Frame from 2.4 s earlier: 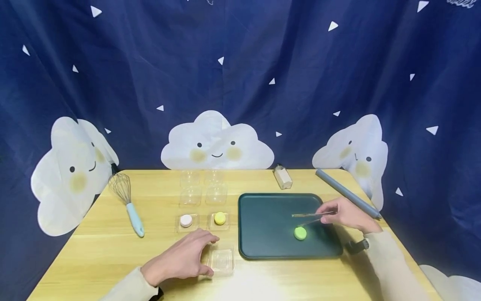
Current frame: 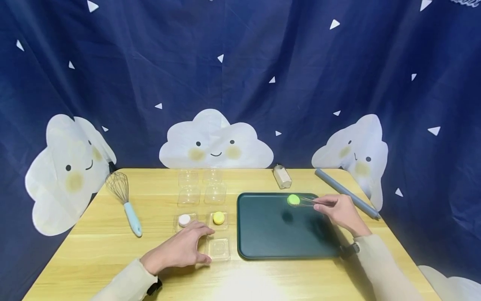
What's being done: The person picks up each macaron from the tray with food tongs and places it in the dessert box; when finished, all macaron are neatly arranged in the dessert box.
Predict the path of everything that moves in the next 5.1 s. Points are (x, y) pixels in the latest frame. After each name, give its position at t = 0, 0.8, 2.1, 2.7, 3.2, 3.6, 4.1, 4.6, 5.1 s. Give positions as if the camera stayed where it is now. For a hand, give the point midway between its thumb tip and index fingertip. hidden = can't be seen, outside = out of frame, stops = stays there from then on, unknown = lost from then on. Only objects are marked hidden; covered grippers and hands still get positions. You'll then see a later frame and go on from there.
green macaron: (294, 200) (275, 172) (219, 235) (219, 245) stops
metal food tongs: (312, 201) (292, 179) (237, 230) (235, 238) (232, 239) (232, 240) (234, 238) (245, 230) (276, 199)
right hand: (313, 205) (294, 181) (239, 232) (235, 241) (232, 241) (233, 241) (236, 240) (248, 232) (280, 203)

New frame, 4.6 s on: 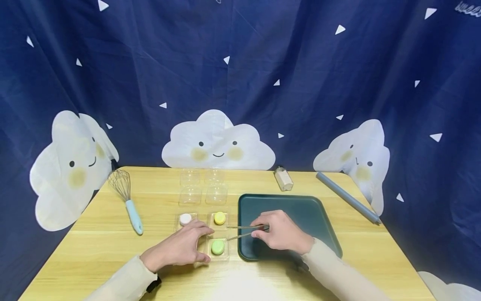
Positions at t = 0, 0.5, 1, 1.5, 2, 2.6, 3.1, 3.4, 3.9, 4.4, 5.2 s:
metal food tongs: (247, 231) (278, 200) (321, 186) (346, 204) (344, 210) (343, 210) (343, 214) stops
left hand: (210, 248) (210, 248) (210, 247) (210, 247) (210, 247) (210, 247) (210, 247) (211, 247) (211, 245) (187, 193) (178, 151)
right hand: (249, 232) (282, 204) (324, 192) (349, 206) (348, 210) (346, 210) (346, 211) (345, 209) (347, 190) (307, 158) (210, 147)

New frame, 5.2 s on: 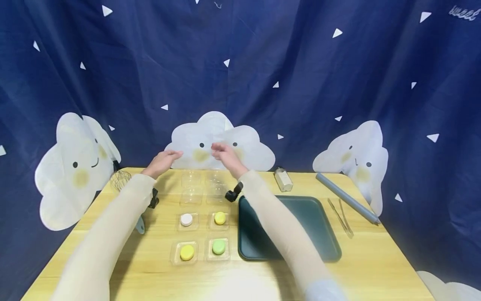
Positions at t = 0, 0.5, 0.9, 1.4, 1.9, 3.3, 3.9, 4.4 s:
clear plastic dessert box lid: (192, 178) (192, 178) (192, 178) (191, 178) (190, 176) (201, 166) (202, 173) (204, 175)
left hand: (179, 152) (183, 159) (180, 168) (184, 170) (182, 166) (188, 156) (199, 174) (194, 173)
right hand: (211, 148) (195, 160) (194, 159) (193, 160) (193, 161) (208, 162) (208, 174) (209, 164)

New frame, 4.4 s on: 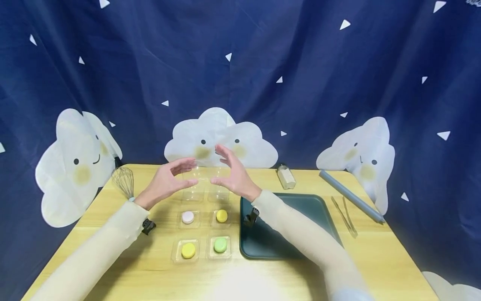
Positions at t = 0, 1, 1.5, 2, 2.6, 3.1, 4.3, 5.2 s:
clear plastic dessert box lid: (205, 173) (193, 204) (190, 212) (188, 214) (188, 215) stops
left hand: (195, 171) (189, 203) (185, 213) (184, 214) (184, 216) (184, 217) (183, 216) (187, 162)
right hand: (210, 162) (194, 203) (191, 213) (190, 214) (190, 215) (191, 217) (192, 215) (204, 166)

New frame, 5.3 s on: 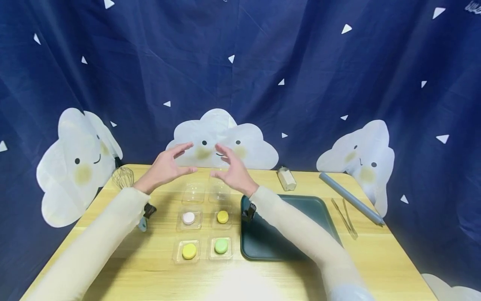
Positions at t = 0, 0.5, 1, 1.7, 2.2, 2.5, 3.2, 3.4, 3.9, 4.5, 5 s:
clear plastic dessert box lid: (219, 176) (219, 176) (219, 176) (219, 176) (219, 175) (220, 168) (221, 163) (220, 166) (223, 176) (223, 193) (224, 202)
left hand: (193, 157) (205, 154) (208, 167) (211, 172) (212, 168) (212, 163) (208, 152) (210, 159) (212, 172) (217, 194) (218, 203)
right hand: (211, 159) (229, 152) (229, 170) (225, 171) (223, 171) (223, 167) (224, 160) (223, 167) (220, 174) (226, 191) (227, 202)

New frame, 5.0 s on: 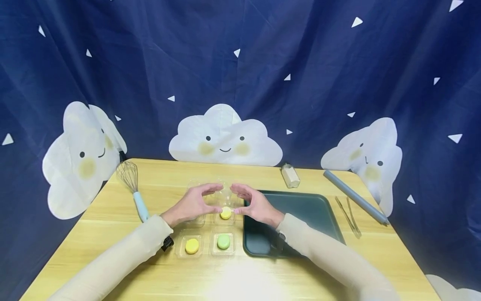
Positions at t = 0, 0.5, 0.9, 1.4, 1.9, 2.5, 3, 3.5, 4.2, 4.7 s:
clear plastic dessert box lid: (227, 199) (226, 208) (226, 210) (227, 210) (227, 212) stops
left hand: (221, 199) (222, 209) (222, 210) (222, 210) (222, 212) (222, 209) (198, 175) (187, 180) (193, 187) (194, 187)
right hand: (230, 198) (230, 209) (230, 210) (230, 209) (229, 210) (233, 199) (232, 172) (208, 175) unknown

